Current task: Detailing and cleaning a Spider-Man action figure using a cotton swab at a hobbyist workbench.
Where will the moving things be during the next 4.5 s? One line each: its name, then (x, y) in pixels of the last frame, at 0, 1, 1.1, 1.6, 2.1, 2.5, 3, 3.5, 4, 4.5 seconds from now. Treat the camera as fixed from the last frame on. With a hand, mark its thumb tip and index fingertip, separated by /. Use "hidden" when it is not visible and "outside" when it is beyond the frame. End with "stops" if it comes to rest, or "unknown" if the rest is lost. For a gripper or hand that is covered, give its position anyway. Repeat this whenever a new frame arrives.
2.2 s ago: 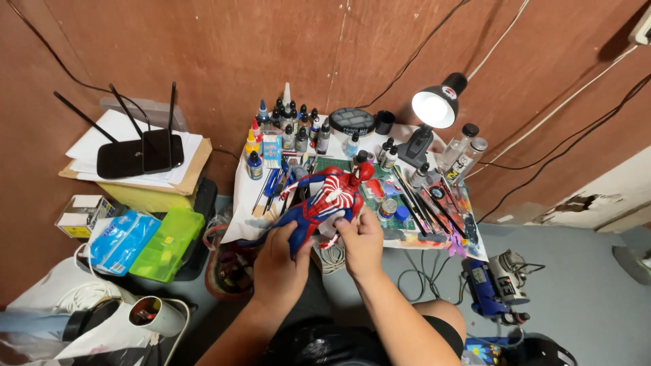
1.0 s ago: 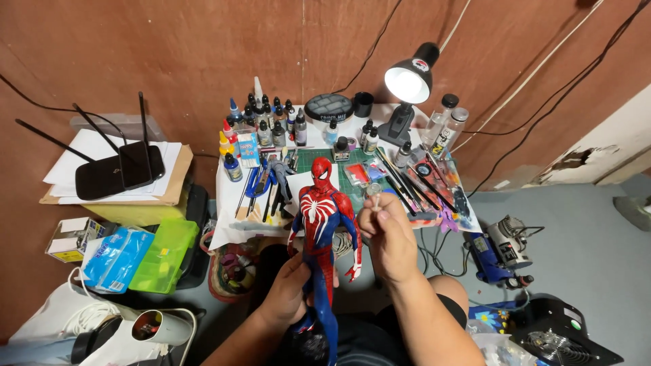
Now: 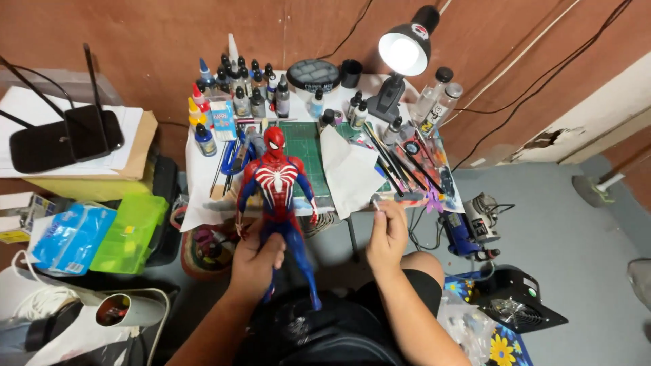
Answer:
red and blue Spider-Man action figure: (278, 201) (293, 170) (299, 163) (319, 151) (320, 156) (320, 160) (325, 164) (329, 163) stops
white cotton swab: (376, 206) (336, 179) (345, 179) (365, 187) (373, 179) (368, 151) (370, 125) stops
left hand: (276, 235)/(275, 212) (291, 200)/(292, 190) (293, 194)/(299, 181) (313, 179)/(315, 169) (313, 180)/(318, 168) (314, 181)/(319, 163) (313, 185)/(318, 164) (316, 181)/(322, 167) stops
right hand: (382, 212)/(375, 210) (341, 183)/(332, 183) (349, 185)/(340, 186) (366, 192)/(360, 191) (376, 184)/(372, 177) (369, 154)/(374, 150) (368, 123)/(370, 125) stops

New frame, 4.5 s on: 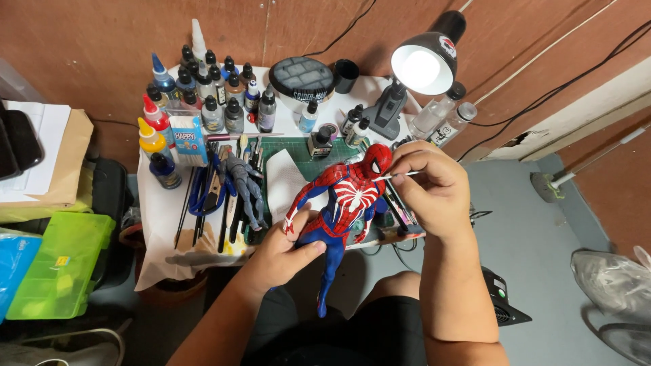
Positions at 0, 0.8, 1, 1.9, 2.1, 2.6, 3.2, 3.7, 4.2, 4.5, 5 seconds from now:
red and blue Spider-Man action figure: (341, 218) (341, 218) (341, 218) (341, 218) (341, 218) (341, 218) (316, 200) (323, 199) (323, 202) (327, 205) (328, 222)
white cotton swab: (396, 176) (396, 176) (394, 177) (395, 179) (392, 178) (393, 178) (431, 199) (415, 221) (424, 228) (419, 226) (417, 228)
left hand: (325, 243)/(330, 221) (328, 244)/(331, 221) (328, 243)/(330, 221) (327, 243)/(331, 221) (327, 242)/(330, 221) (324, 242)/(329, 220) (310, 230)/(316, 215) (321, 234)/(324, 237) (320, 236)/(322, 218) (329, 238)/(324, 214) (325, 254)/(320, 216)
right hand: (390, 175)/(394, 177) (392, 173)/(396, 176) (389, 175)/(393, 178) (389, 177)/(394, 180) (387, 177)/(392, 180) (388, 176)/(394, 179) (441, 203)/(434, 204) (423, 224)/(415, 228) (428, 233)/(424, 234) (423, 233)/(420, 230) (421, 234)/(421, 230)

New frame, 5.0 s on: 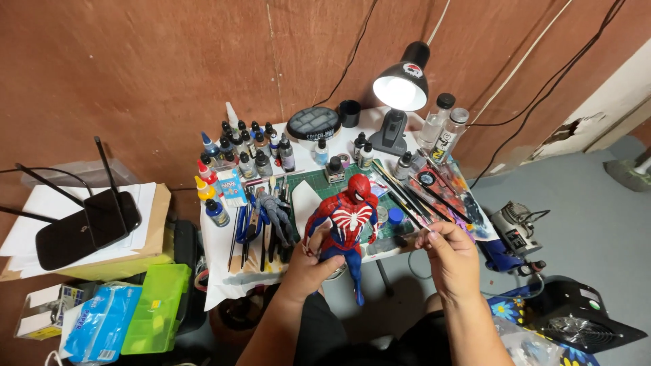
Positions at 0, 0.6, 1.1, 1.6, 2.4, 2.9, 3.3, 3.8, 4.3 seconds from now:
red and blue Spider-Man action figure: (343, 234) (334, 212) (335, 210) (336, 210) (337, 216) (332, 235) (305, 221) (305, 225) (322, 223)
white cotton swab: (426, 228) (400, 212) (377, 190) (382, 191) (375, 204) (371, 212) hidden hidden hidden
left hand: (345, 262)/(335, 230) (331, 239)/(338, 230) (331, 239)/(336, 227) (333, 239)/(337, 244) (335, 241)/(333, 221) (327, 264)/(321, 241) (310, 245)/(309, 233) (311, 246)/(306, 230) (326, 247)/(325, 227)
right hand: (431, 232)/(430, 229) (406, 214)/(405, 211) (383, 192)/(385, 190) (385, 192)/(388, 190) (452, 204)/(449, 199) (378, 207)/(381, 203) (330, 167)/(327, 162) (305, 152)/(298, 145) (362, 274)/(361, 244)

